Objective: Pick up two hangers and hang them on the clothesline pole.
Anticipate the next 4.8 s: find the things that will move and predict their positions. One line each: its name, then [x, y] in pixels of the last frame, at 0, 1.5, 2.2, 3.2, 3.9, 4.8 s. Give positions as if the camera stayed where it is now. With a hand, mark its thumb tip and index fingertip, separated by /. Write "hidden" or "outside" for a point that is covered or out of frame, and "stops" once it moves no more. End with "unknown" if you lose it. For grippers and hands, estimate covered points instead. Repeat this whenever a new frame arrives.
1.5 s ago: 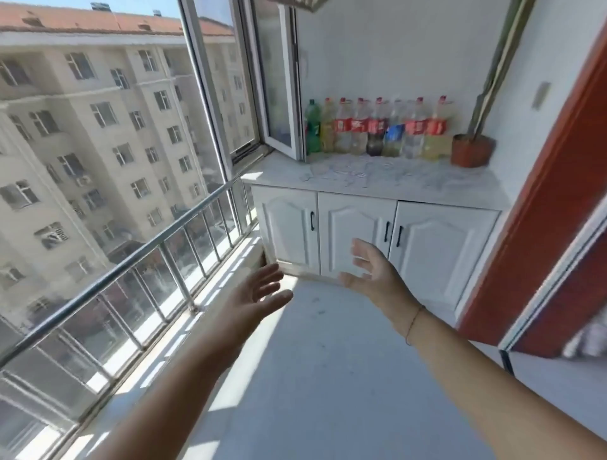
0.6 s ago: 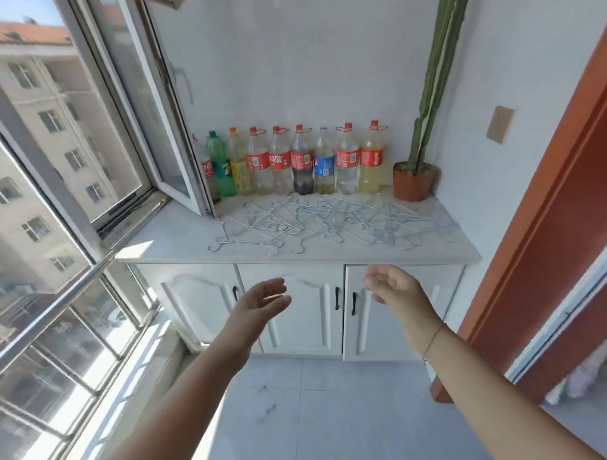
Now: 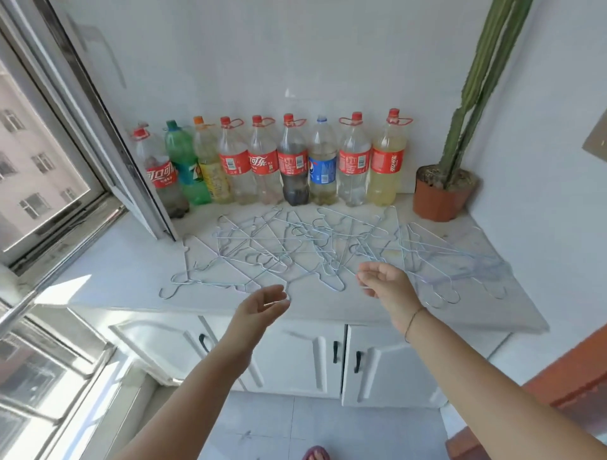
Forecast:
pale lavender wire hanger: [353, 248] [327, 222] [284, 249] [198, 316] [211, 329] hidden
light teal wire hanger: [237, 272] [237, 272] [237, 272] [247, 271] [220, 272] outside
left hand: [291, 305]/[288, 289] [269, 256]/[270, 253] [250, 257]/[255, 258] [184, 301]/[189, 296] [187, 311]/[185, 303] unknown
right hand: [360, 275]/[358, 269] [326, 218]/[323, 217] [281, 242]/[275, 237] [253, 275]/[252, 276] [229, 245]/[228, 245] unknown

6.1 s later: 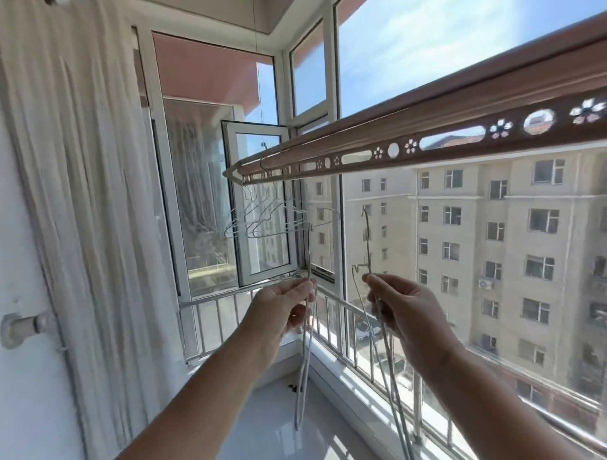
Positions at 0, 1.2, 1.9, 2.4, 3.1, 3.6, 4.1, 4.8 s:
pale lavender wire hanger: [306, 337] [309, 226] [311, 221] [323, 223] hidden hidden hidden hidden
light teal wire hanger: [384, 346] [337, 235] [327, 235] [351, 241] hidden hidden hidden hidden
left hand: [310, 287]/[319, 285] [307, 201]/[313, 199] [307, 201]/[315, 204] [317, 276]/[322, 279] outside/[501, 457] unknown
right hand: [366, 280]/[359, 281] [328, 200]/[327, 202] [318, 200]/[322, 205] [360, 270]/[364, 272] outside unknown

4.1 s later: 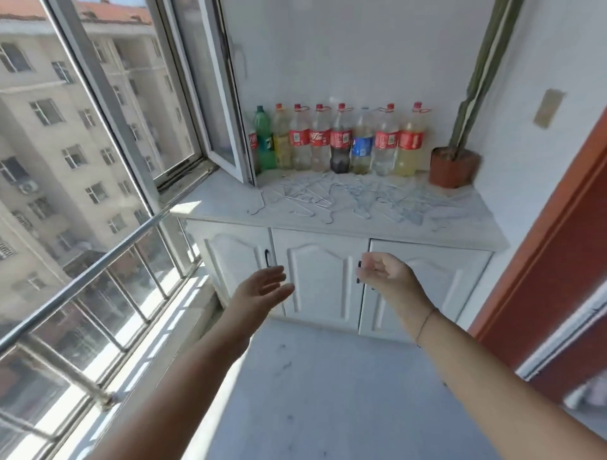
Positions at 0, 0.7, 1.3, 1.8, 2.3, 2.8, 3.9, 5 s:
light blue wire hanger: hidden [318, 188] [318, 188] [318, 188] [327, 199] [325, 190] [276, 206] [261, 211]
pale pink wire hanger: hidden [302, 191] [302, 191] [302, 191] [302, 191] [302, 191] [301, 193] [292, 175]
left hand: [296, 287]/[287, 267] [325, 196]/[322, 192] [288, 197]/[284, 199] [288, 197]/[287, 200] [295, 194]/[294, 196] [295, 188]/[295, 190] [266, 181]/[268, 181] [249, 176]/[248, 172]
right hand: [355, 271]/[358, 261] [368, 190]/[367, 186] [331, 179]/[329, 178] [322, 179]/[323, 180] [332, 180]/[331, 181] [326, 173]/[326, 174] [296, 198]/[295, 201] [280, 158]/[278, 159]

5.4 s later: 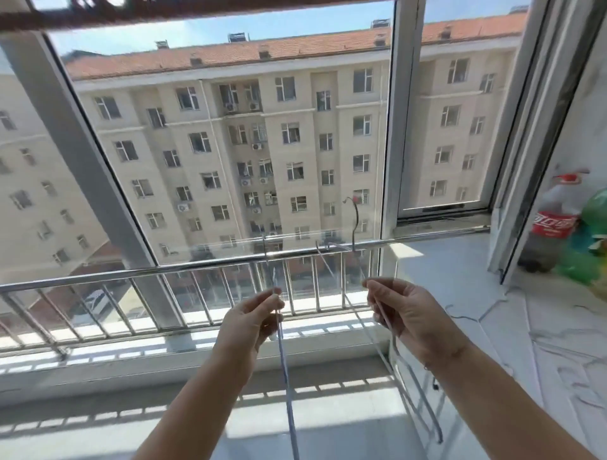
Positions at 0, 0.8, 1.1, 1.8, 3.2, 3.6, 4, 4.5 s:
light blue wire hanger: [284, 365] outside outside outside outside outside hidden hidden
pale pink wire hanger: [384, 337] outside outside outside outside outside hidden hidden
left hand: [280, 300]/[283, 291] outside outside outside outside outside outside/[1, 312] [132, 416]/[179, 375]
right hand: [371, 288]/[362, 284] outside outside outside outside outside [16, 332]/[66, 298] [205, 430]/[266, 407]

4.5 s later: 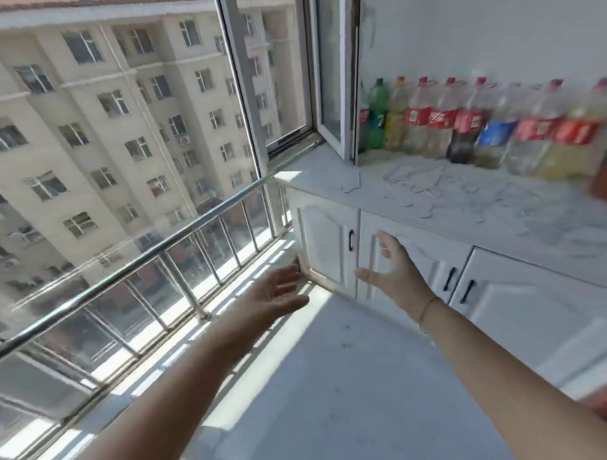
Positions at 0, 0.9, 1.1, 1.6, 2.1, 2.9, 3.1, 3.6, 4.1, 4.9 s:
pale blue wire hanger: hidden [441, 194] [441, 194] [439, 196] [445, 177] [449, 180] [450, 179] [441, 174] [398, 190] [324, 224]
mint green wire hanger: hidden [505, 187] [505, 187] [505, 187] [505, 187] [507, 183] [507, 183] [503, 172] [438, 169] [398, 159]
left hand: [309, 300]/[301, 268] [394, 191]/[392, 188] [407, 184]/[405, 184] [423, 182]/[418, 185] [428, 175]/[430, 176] [452, 174]/[456, 172] [451, 173]/[455, 169] [441, 168]/[445, 163] [393, 173]/[393, 169] [310, 188]/[309, 182]
right hand: [354, 268]/[374, 230] [444, 199]/[446, 195] [446, 196]/[447, 195] [442, 202]/[440, 202] [443, 178]/[443, 176] [497, 190]/[498, 190] [499, 189]/[499, 189] [500, 158]/[499, 158] [440, 157]/[439, 155] [397, 127]/[376, 139]

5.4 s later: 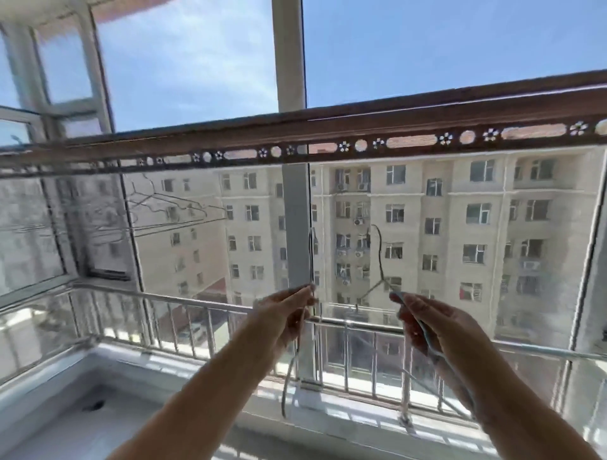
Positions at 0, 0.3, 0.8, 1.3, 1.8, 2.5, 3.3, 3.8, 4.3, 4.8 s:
pale blue wire hanger: [300, 337] [189, 289] [156, 230] [167, 213] [172, 214] [168, 216] hidden hidden hidden hidden
mint green wire hanger: [413, 337] [276, 284] [210, 231] [211, 216] [217, 220] [220, 219] hidden hidden hidden hidden
left hand: [312, 297]/[319, 293] [193, 257]/[207, 256] [158, 208]/[167, 205] [168, 190]/[174, 189] [175, 196]/[180, 196] [199, 266]/[207, 261] [414, 422]/[438, 389] outside outside outside
right hand: [406, 303]/[387, 301] [266, 255]/[256, 258] [197, 208]/[195, 205] [198, 195]/[198, 192] [202, 197]/[203, 196] [242, 254]/[251, 247] outside/[565, 452] outside outside unknown

